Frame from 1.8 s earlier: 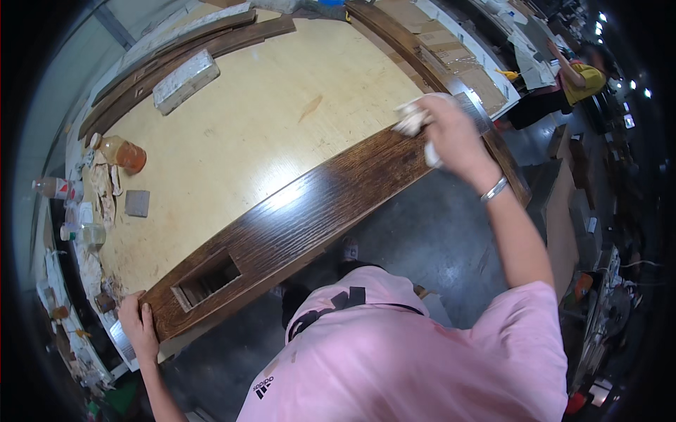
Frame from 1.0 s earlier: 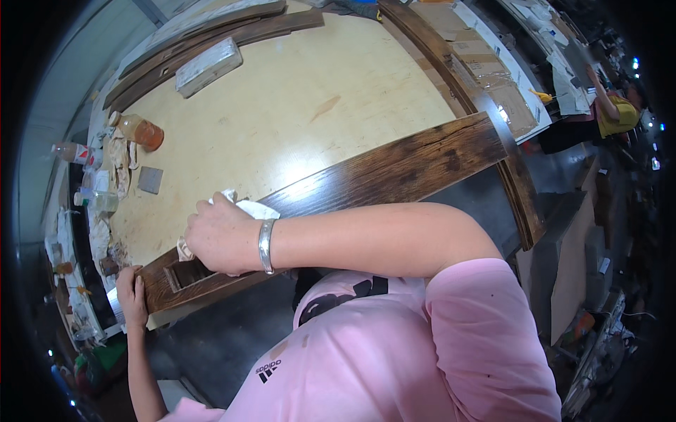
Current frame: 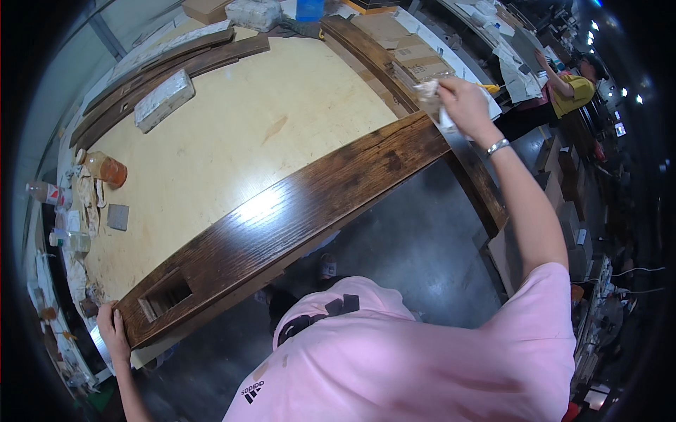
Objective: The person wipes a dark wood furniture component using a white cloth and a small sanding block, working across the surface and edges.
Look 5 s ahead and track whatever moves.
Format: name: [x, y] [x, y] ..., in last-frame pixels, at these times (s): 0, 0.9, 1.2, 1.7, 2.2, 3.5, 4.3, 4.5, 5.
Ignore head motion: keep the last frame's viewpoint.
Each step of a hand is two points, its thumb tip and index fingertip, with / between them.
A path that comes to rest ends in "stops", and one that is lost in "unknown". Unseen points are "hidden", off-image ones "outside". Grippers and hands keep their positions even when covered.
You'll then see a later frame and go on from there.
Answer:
stained white cloth: [436, 103] [406, 122] [241, 211] [219, 231] [322, 195] [236, 232] [231, 237] stops
left hand: [115, 311]/[113, 305] [111, 314]/[109, 307] [108, 314]/[106, 308] [116, 303]/[108, 293] [114, 296]/[113, 288] [117, 306]/[115, 302] stops
right hand: [437, 88]/[435, 89] [400, 115]/[399, 118] [235, 257]/[235, 242] [223, 288]/[217, 273] [306, 246]/[302, 231] [235, 284]/[223, 274] [238, 281]/[219, 275] [238, 282]/[222, 275] [242, 277]/[224, 275]

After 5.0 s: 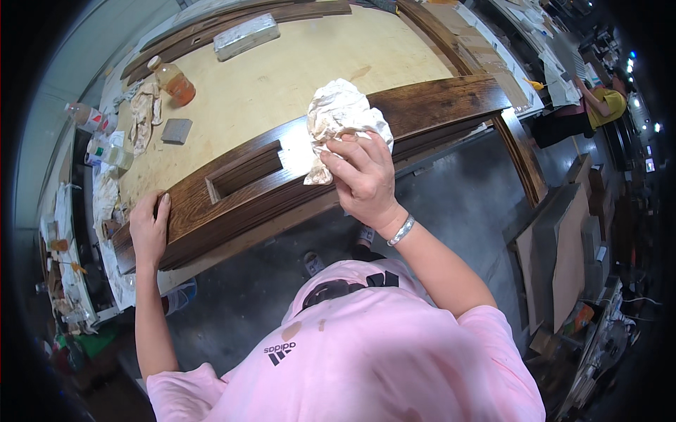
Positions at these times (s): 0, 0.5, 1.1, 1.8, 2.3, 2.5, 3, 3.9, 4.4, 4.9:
stained white cloth: [341, 123] [344, 124] [503, 92] [450, 68] [360, 114] [359, 118] [355, 117] [355, 128] stops
left hand: [165, 197]/[161, 196] [189, 187]/[180, 171] [114, 232]/[106, 238] [157, 196]/[148, 179] [196, 174]/[195, 173] stops
right hand: [337, 169]/[325, 158] [341, 170]/[328, 159] [488, 86]/[495, 79] [417, 74]/[427, 69] [337, 135]/[344, 127] [339, 131]/[336, 123] [336, 130]/[331, 121] [339, 136]/[337, 119] stops

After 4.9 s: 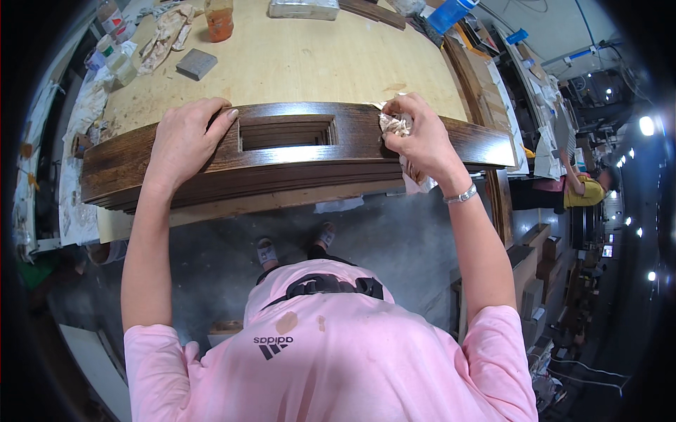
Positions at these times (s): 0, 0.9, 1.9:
stained white cloth: [404, 135] [357, 119] [383, 64]
left hand: [229, 113]/[223, 109] [229, 113]/[222, 112] outside
right hand: [387, 138]/[388, 117] [362, 153]/[349, 140] [443, 42]/[446, 30]

